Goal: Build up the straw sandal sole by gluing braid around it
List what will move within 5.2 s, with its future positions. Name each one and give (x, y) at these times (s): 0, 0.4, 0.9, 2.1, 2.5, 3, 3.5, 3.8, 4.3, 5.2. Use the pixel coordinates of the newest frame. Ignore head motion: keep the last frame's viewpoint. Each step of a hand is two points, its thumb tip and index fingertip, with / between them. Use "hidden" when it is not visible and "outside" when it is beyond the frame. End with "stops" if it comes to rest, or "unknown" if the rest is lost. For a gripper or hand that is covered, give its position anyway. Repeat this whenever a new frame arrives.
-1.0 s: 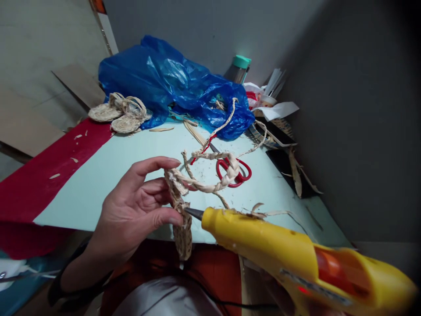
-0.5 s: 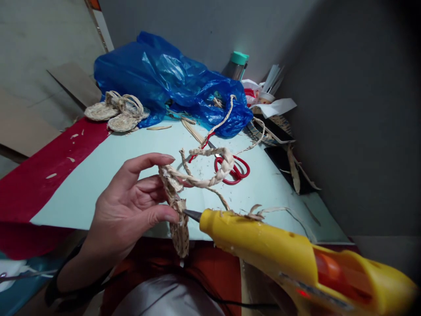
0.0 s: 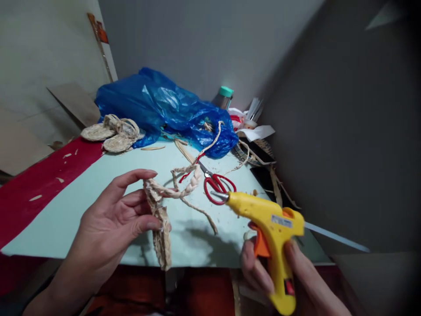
braided straw sandal sole with loose braid tail: (160, 226) (164, 213) (177, 215) (195, 234) (196, 237) (194, 242) (192, 241) (193, 240) (186, 231) (184, 231)
yellow hot glue gun: (271, 228) (253, 191) (240, 186) stops
left hand: (167, 217)/(152, 174) (171, 204)/(152, 164) (182, 197)/(165, 163) (199, 220)/(189, 185) (199, 222)/(193, 190) (195, 226)/(191, 195) (197, 225)/(190, 194) (194, 225)/(183, 194) (187, 221)/(173, 196) (184, 222)/(168, 197)
right hand: (289, 241)/(247, 249) (253, 186)/(237, 201) (244, 185)/(256, 204) (213, 219)/(200, 209) (214, 235)/(202, 217) (213, 242)/(199, 225) (208, 242)/(194, 231) (212, 246)/(197, 222) (207, 238)/(192, 219) (208, 241)/(192, 232)

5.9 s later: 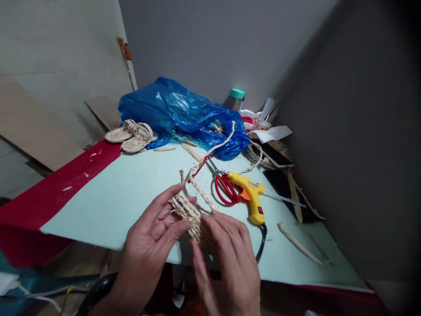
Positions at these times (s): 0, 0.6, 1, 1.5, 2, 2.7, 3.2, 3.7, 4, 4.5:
braided straw sandal sole with loose braid tail: (191, 219) (193, 225) (193, 224) (192, 236) (188, 248) (187, 256) (185, 252) (179, 228) (170, 227) (160, 227)
left hand: (190, 211)/(179, 185) (190, 198)/(183, 184) (189, 196)/(187, 188) (188, 243)/(188, 206) (201, 256)/(197, 238) (201, 261)/(197, 246) (195, 258)/(192, 242) (183, 228)/(189, 210) (172, 226)/(179, 213) (161, 218)/(183, 207)
right hand: (202, 237)/(204, 217) (206, 241)/(206, 224) (203, 240)/(203, 223) (205, 250)/(202, 231) (205, 262)/(203, 243) (204, 266)/(199, 256) (203, 267)/(198, 252) (190, 242)/(197, 219) (179, 242)/(191, 223) (174, 254)/(183, 229)

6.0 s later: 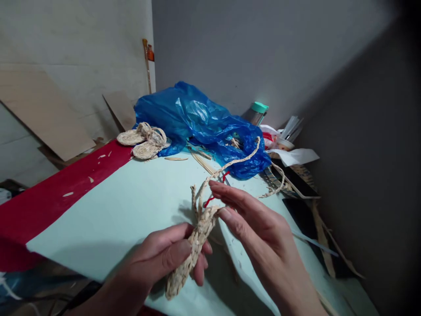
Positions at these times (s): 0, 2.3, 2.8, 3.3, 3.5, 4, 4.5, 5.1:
braided straw sandal sole with loose braid tail: (192, 250) (198, 294) outside (182, 256) (170, 243) (135, 228) (131, 234) (133, 234)
left hand: (199, 233)/(208, 255) (202, 275)/(217, 252) (205, 293)/(218, 292) (182, 234)/(204, 244) (168, 224)/(190, 232) (128, 221)/(153, 206) (124, 220)/(146, 220) (124, 215)/(143, 220)

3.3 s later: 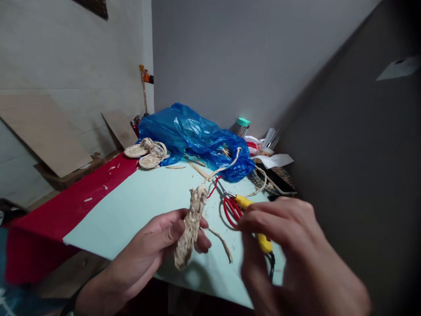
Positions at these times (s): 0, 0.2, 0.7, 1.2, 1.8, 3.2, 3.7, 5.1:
braided straw sandal sole with loose braid tail: (190, 228) (183, 217) (159, 208) (158, 211) (157, 214) (181, 228) (185, 253) (193, 283)
left hand: (190, 213)/(205, 221) (181, 204)/(195, 212) (158, 200)/(168, 196) (154, 201)/(165, 204) (151, 201)/(163, 205) (162, 220)/(177, 202) (182, 252)/(190, 237) (195, 270)/(199, 280)
right hand: (241, 229)/(231, 234) (243, 247)/(236, 269) (205, 252)/(194, 261) (194, 229)/(195, 210) (187, 234)/(176, 228) (205, 249)/(202, 222) (219, 269)/(202, 241) (232, 270)/(205, 273)

